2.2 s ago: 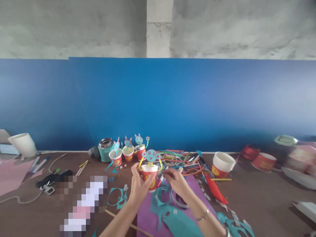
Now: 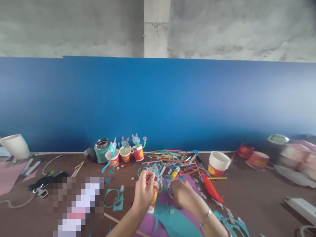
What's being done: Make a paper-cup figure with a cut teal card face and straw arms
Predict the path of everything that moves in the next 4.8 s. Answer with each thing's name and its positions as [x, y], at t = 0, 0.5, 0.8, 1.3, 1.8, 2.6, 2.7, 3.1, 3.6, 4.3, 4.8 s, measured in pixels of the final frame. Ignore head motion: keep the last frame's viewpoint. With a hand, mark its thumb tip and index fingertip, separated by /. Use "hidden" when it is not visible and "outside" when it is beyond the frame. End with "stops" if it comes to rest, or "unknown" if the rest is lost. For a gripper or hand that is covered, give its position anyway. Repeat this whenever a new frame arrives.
thin roll of white tape: [171, 189] [160, 173] [159, 174] [159, 176] [161, 177] [164, 177] [171, 185] [175, 194] hidden hidden hidden
left hand: [153, 174]/[154, 177] [151, 174]/[158, 170] [157, 178]/[159, 175] [155, 177]/[157, 177] [156, 177]/[157, 181] [153, 172]/[153, 177] [152, 169]/[150, 175] [155, 171]/[158, 173] [155, 171]/[150, 162] [158, 176]/[156, 166] [159, 175]/[155, 167]
right hand: [177, 197]/[174, 197] [162, 179]/[162, 183] [162, 179]/[160, 181] [164, 179]/[162, 182] [162, 178]/[163, 183] [167, 176]/[166, 179] [173, 178]/[170, 181] [165, 174]/[162, 174] [164, 172]/[164, 177] [162, 179]/[160, 182] [161, 178]/[159, 178]

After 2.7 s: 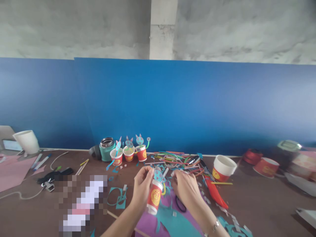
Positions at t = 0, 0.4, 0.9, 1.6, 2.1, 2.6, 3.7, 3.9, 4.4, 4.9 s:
thin roll of white tape: [174, 187] [182, 196] stops
left hand: [155, 170]/[153, 175] [158, 172]/[161, 174] [158, 172]/[153, 163] [161, 177]/[159, 168] [162, 176]/[158, 168] [163, 175]/[162, 166] [157, 175]/[159, 179] [158, 176]/[160, 179] [160, 177]/[163, 184] [162, 179]/[163, 188]
right hand: [176, 180]/[173, 183] [168, 176]/[165, 175] [168, 174]/[167, 179] [165, 181]/[162, 184] [164, 180]/[161, 179] [163, 178]/[162, 180] [164, 178]/[165, 185] [165, 178]/[166, 186] [162, 181]/[163, 188] [160, 183]/[163, 190]

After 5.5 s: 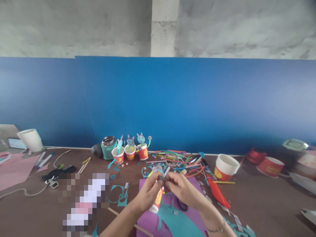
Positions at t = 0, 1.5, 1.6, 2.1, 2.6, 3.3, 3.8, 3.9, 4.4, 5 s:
red paper cup figure with teal face and yellow straw arms: [158, 197] [157, 194] [157, 194] [165, 189] [165, 189] [165, 189] [166, 189] [166, 189] [165, 188] [161, 187]
small teal card ear piece: [162, 178] [170, 173] [170, 173] [178, 165] [177, 166] [176, 166] [177, 166] [177, 166] [176, 167] [173, 164]
left hand: [164, 178]/[164, 187] [160, 184]/[150, 167] [160, 190]/[150, 169] [168, 201]/[160, 164] [168, 201]/[159, 165] [168, 202]/[160, 164] [169, 201]/[163, 164] [169, 201]/[163, 165] [168, 202]/[160, 163] [164, 191]/[154, 160]
right hand: [165, 183]/[164, 189] [172, 175]/[171, 178] [172, 174]/[172, 177] [178, 165]/[180, 169] [177, 167]/[177, 170] [175, 165]/[176, 171] [176, 164]/[176, 170] [176, 164]/[176, 171] [174, 167]/[176, 172] [175, 166]/[175, 159]

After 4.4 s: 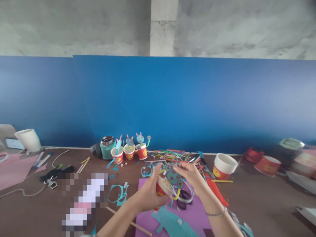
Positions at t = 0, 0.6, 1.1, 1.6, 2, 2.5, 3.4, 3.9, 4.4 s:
red paper cup figure with teal face and yellow straw arms: [164, 188] [160, 186] [143, 192] [146, 192] [147, 192] [141, 187] stops
thin roll of white tape: [185, 193] [185, 193] [182, 194] [180, 194] [180, 194] [166, 175] [165, 173] [164, 174] [162, 175]
left hand: [167, 201]/[159, 163] [163, 191]/[153, 160] [149, 184]/[140, 162] [157, 184]/[160, 173] [160, 185]/[163, 178] [164, 185]/[170, 173] [163, 184]/[170, 172] [158, 178]/[160, 169] [162, 177]/[163, 179]
right hand: [173, 166]/[175, 171] [174, 165]/[173, 158] [181, 189]/[177, 194] [182, 194]/[179, 191] [181, 195]/[179, 195] [170, 177]/[165, 177] [169, 176]/[165, 177] [169, 177]/[165, 180] [166, 177]/[163, 181]

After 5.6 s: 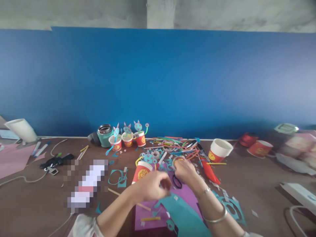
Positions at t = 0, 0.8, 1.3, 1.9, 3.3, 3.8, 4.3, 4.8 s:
large teal card sheet with cut edges: [182, 211] [184, 209] [181, 209] [181, 209] [196, 206] [180, 192] stops
small teal card ear piece: hidden hidden hidden hidden [162, 197] [162, 197] [164, 192] [161, 159]
left hand: [169, 195]/[172, 192] [174, 233]/[185, 219] [154, 191]/[162, 177] [152, 187]/[162, 170] [147, 176]/[156, 163] [149, 178]/[158, 165] [154, 181]/[164, 167] [160, 162]/[160, 166]
right hand: [180, 171]/[176, 171] [178, 170]/[176, 170] [173, 168]/[170, 168] [173, 172]/[170, 171] [182, 191]/[175, 175] [165, 197]/[161, 194] [168, 187]/[164, 189] [167, 160]/[165, 157]

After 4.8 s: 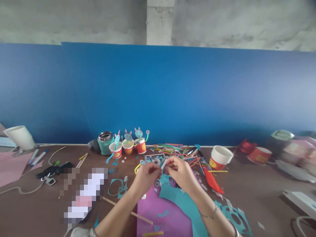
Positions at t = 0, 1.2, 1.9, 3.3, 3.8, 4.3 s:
left hand: [161, 171]/[161, 174] [161, 167]/[158, 162] [167, 176]/[163, 163] [168, 176]/[163, 164] [168, 177]/[164, 163] [171, 176]/[167, 163]
right hand: [168, 168]/[166, 165] [167, 165]/[166, 161] [165, 162]/[164, 163] stops

